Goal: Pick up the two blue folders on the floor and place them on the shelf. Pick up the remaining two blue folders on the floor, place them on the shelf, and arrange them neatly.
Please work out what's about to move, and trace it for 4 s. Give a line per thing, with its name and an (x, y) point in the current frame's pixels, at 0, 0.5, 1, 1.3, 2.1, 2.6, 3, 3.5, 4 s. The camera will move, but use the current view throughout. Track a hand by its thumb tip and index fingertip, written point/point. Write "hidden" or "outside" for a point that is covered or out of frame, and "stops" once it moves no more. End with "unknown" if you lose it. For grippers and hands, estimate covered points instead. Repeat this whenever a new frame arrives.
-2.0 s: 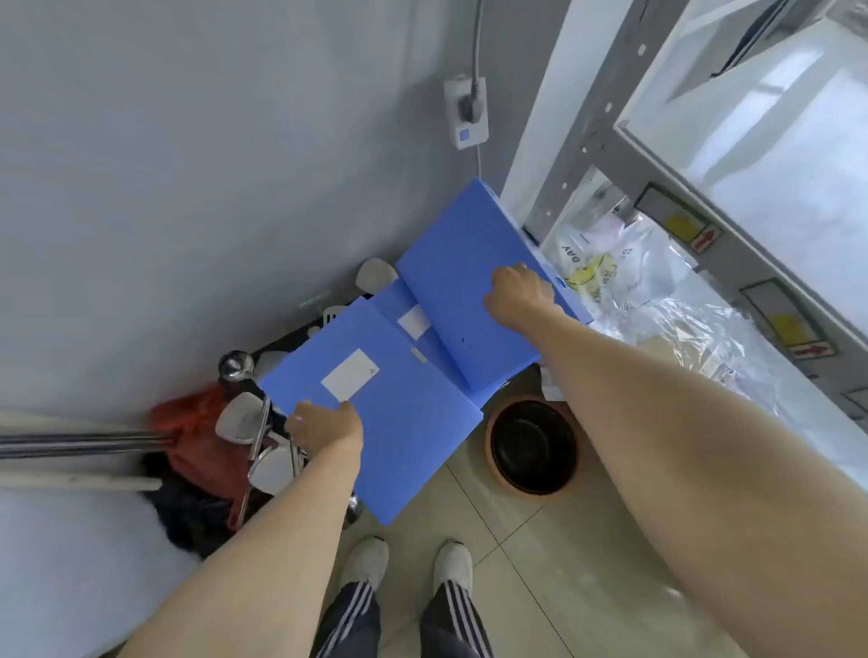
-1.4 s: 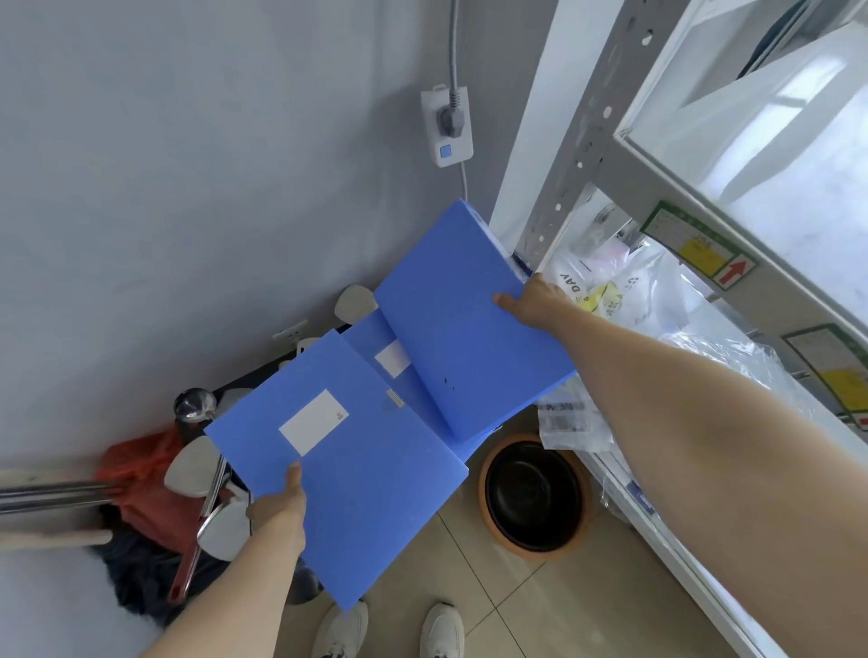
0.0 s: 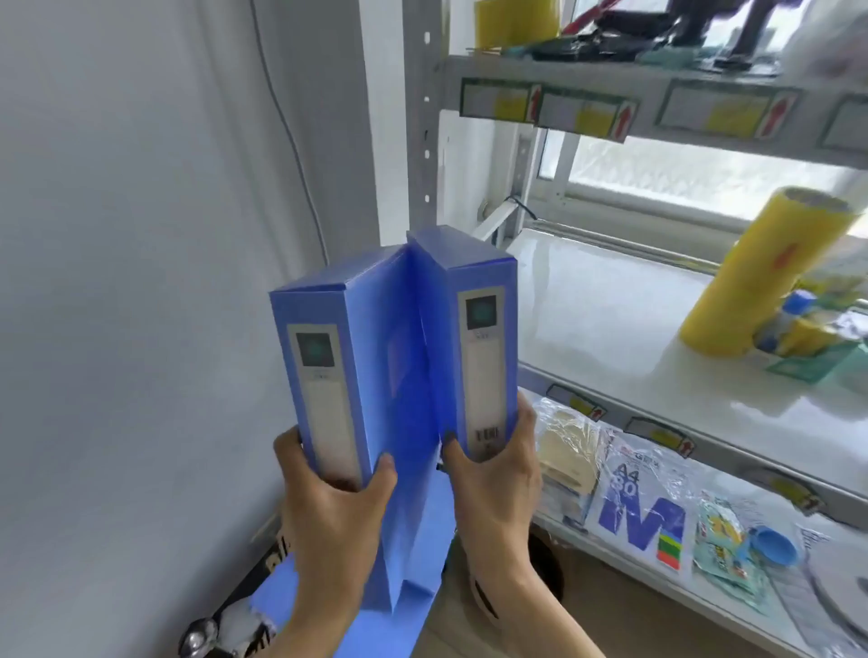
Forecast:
thick blue box folder with green logo: (355, 407) (483, 280) (513, 268) (525, 250) (517, 233) (506, 259) stops
thick blue box folder with green logo: (468, 353) (603, 285) (614, 265) (600, 235) (580, 230) (587, 227) stops
thin blue box folder with red logo: (373, 627) (373, 627) (373, 627) (373, 627) (373, 627) (373, 627) (373, 627) (291, 582) (292, 588)
thick blue box folder with green logo: (429, 529) (429, 529) (429, 529) (429, 529) (429, 529) (429, 529) (429, 529) (429, 529) (340, 525)
left hand: (385, 453)/(324, 437) (522, 350)/(468, 329) (548, 331)/(507, 298) (551, 281)/(509, 261) (539, 270)/(499, 237) (411, 375)/(405, 367) (306, 618)/(303, 629) (329, 619)/(307, 641) (340, 609)/(312, 631)
right hand: (447, 432)/(506, 385) (529, 393)/(603, 365) (541, 349)/(605, 335) (548, 282)/(601, 269) (533, 282)/(590, 258) (478, 391)/(488, 378) (395, 547)/(399, 509) (381, 571)/(351, 528) (399, 557)/(369, 517)

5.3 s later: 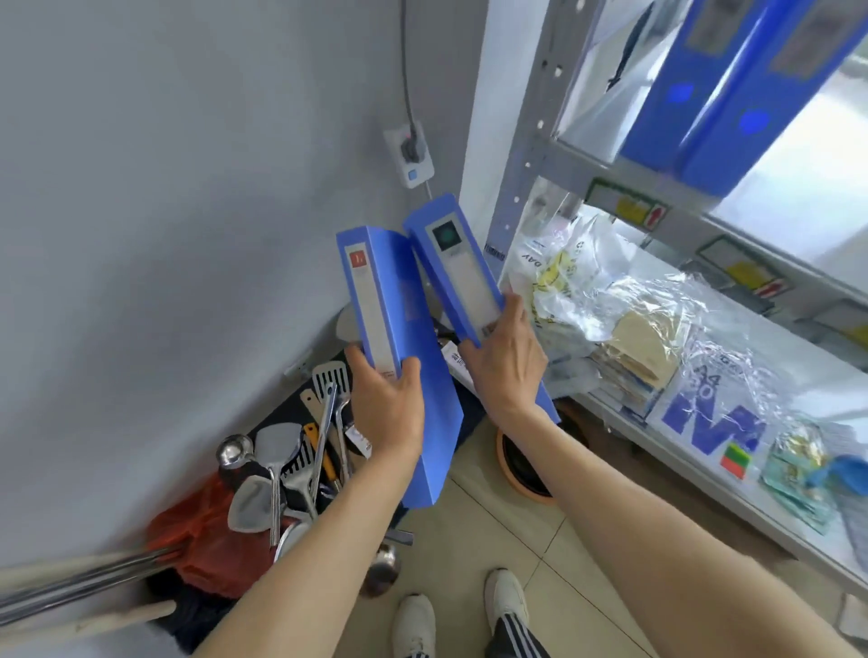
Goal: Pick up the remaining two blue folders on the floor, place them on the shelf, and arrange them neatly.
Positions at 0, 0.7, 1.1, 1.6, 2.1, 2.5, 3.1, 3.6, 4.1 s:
thick blue box folder with green logo: (694, 75) (694, 75) (694, 75) (694, 75) (694, 75) (694, 75) (694, 75) (694, 75) (714, 4)
thick blue box folder with green logo: (780, 88) (780, 88) (780, 88) (780, 88) (780, 88) (780, 88) (780, 88) (780, 88) outside
thin blue box folder with red logo: (397, 353) outside outside outside outside outside outside outside outside
thick blue box folder with green logo: (472, 298) outside outside outside outside outside outside outside outside
left hand: (405, 361)/(382, 348) outside outside outside outside outside/(835, 87) (860, 141)/(831, 107) (770, 119)/(738, 101) (748, 115)/(742, 63)
right hand: (467, 341)/(499, 304) outside outside outside outside outside (851, 174)/outside (853, 216)/outside (840, 174)/(864, 151)

